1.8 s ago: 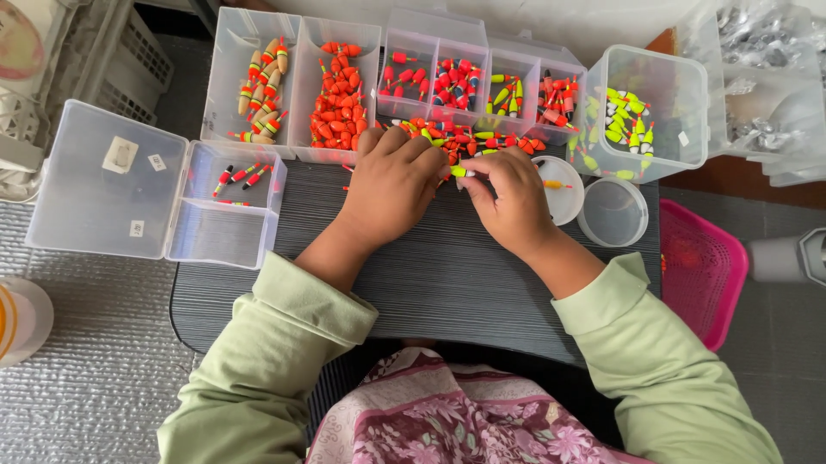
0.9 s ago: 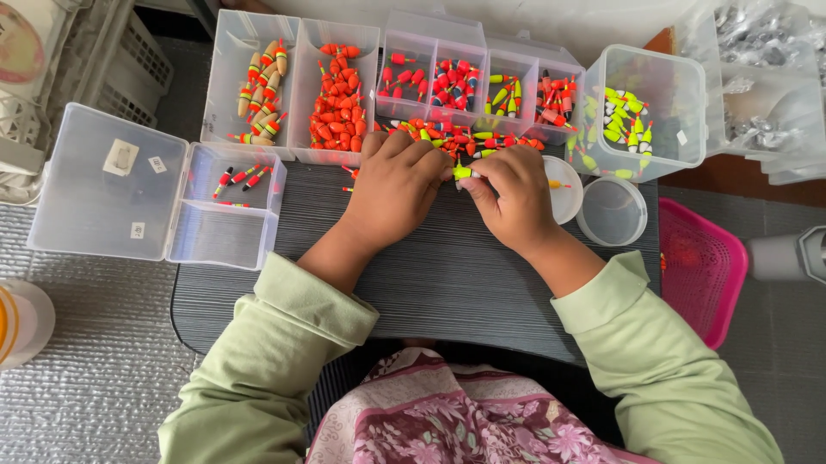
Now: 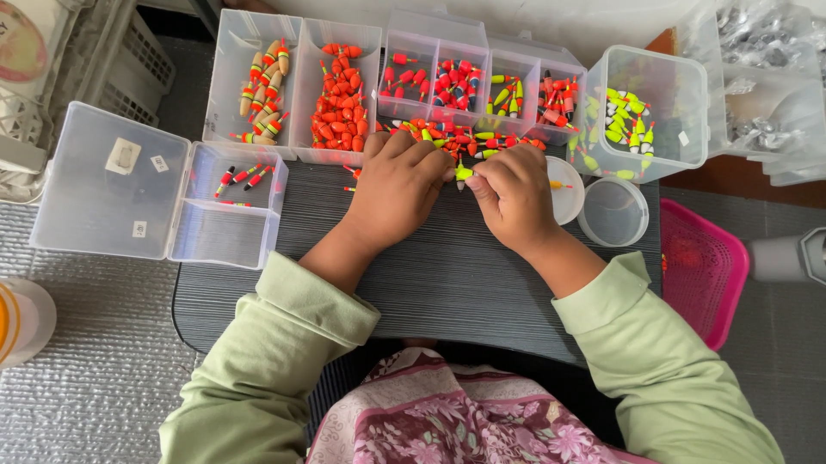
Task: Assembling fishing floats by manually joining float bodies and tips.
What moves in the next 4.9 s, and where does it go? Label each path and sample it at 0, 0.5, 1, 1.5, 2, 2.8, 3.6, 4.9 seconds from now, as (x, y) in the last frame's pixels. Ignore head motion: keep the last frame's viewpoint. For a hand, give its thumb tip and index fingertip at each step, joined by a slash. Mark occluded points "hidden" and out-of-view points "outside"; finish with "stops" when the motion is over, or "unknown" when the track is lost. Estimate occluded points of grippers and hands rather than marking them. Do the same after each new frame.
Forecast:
yellow and white fishing float: (463, 173) (463, 173) (464, 170) (464, 170) (569, 107) hidden hidden hidden
left hand: (459, 166)/(444, 167) (460, 166)/(444, 166) (457, 164)/(442, 163) (457, 164)/(440, 163) (447, 152)/(448, 127) (448, 158)/(452, 143) (455, 178)/(450, 160) (462, 169)/(449, 170)
right hand: (467, 176)/(473, 171) (466, 177)/(471, 169) (456, 180)/(470, 160) (455, 181)/(468, 156) (566, 116)/(581, 122) (475, 176)/(474, 152) (468, 181)/(468, 165) (463, 177)/(471, 168)

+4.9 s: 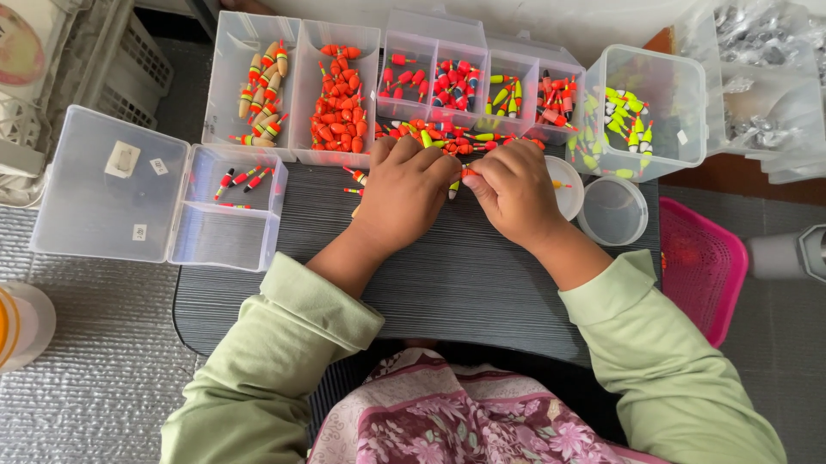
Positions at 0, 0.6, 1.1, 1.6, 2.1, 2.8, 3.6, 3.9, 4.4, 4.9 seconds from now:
left hand: (463, 169)/(449, 169) (460, 164)/(449, 167) (459, 166)/(449, 170) (461, 167)/(449, 172) (460, 163)/(449, 169) (460, 166)/(448, 168) (396, 126)/(379, 89) (464, 170)/(449, 165) (466, 173)/(458, 159) (468, 173)/(459, 157)

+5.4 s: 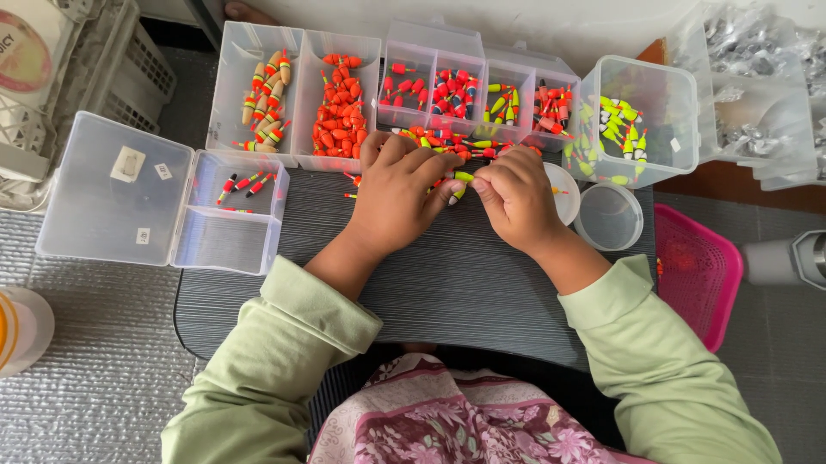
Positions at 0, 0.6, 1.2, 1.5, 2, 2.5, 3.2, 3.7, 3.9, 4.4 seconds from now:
left hand: (464, 180)/(456, 163) (465, 178)/(455, 170) (467, 181)/(457, 170) (466, 182)/(457, 171) (465, 182)/(458, 171) (470, 184)/(460, 172) (449, 160)/(452, 127) (452, 161)/(458, 135) (453, 164)/(460, 137) (458, 172)/(466, 149)
right hand: (474, 177)/(477, 180) (472, 179)/(477, 183) (471, 181)/(476, 182) (470, 184)/(476, 182) (470, 184)/(475, 180) (471, 183)/(476, 182) (630, 105)/(638, 116) (511, 191)/(507, 176) (500, 181)/(499, 173) (500, 189)/(499, 174)

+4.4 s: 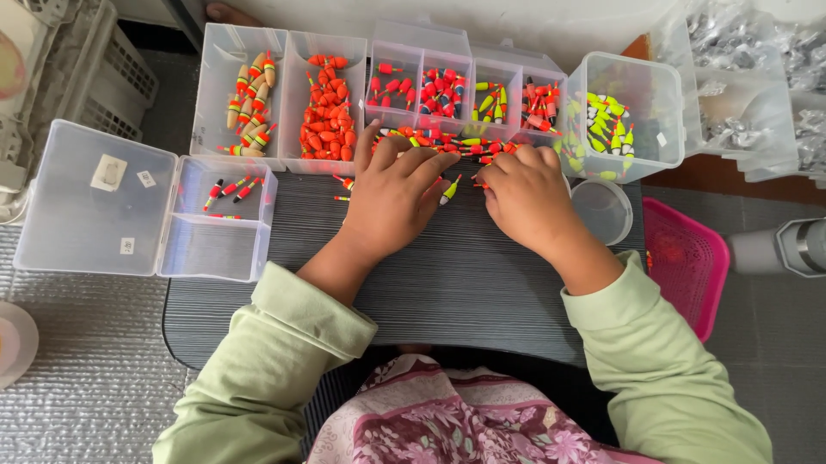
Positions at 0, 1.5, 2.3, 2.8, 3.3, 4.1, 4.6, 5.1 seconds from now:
left hand: (447, 176)/(454, 153) (454, 182)/(445, 180) (456, 185)/(445, 182) (457, 183)/(444, 179) (456, 183)/(444, 180) (453, 179)/(445, 179) (352, 121)/(348, 122) (459, 185)/(440, 183)
right hand: (488, 192)/(486, 177) (461, 186)/(463, 178) (462, 187)/(463, 178) (451, 199)/(458, 167) (457, 190)/(459, 172) (459, 190)/(461, 174) (489, 180)/(487, 167) (458, 193)/(459, 184)

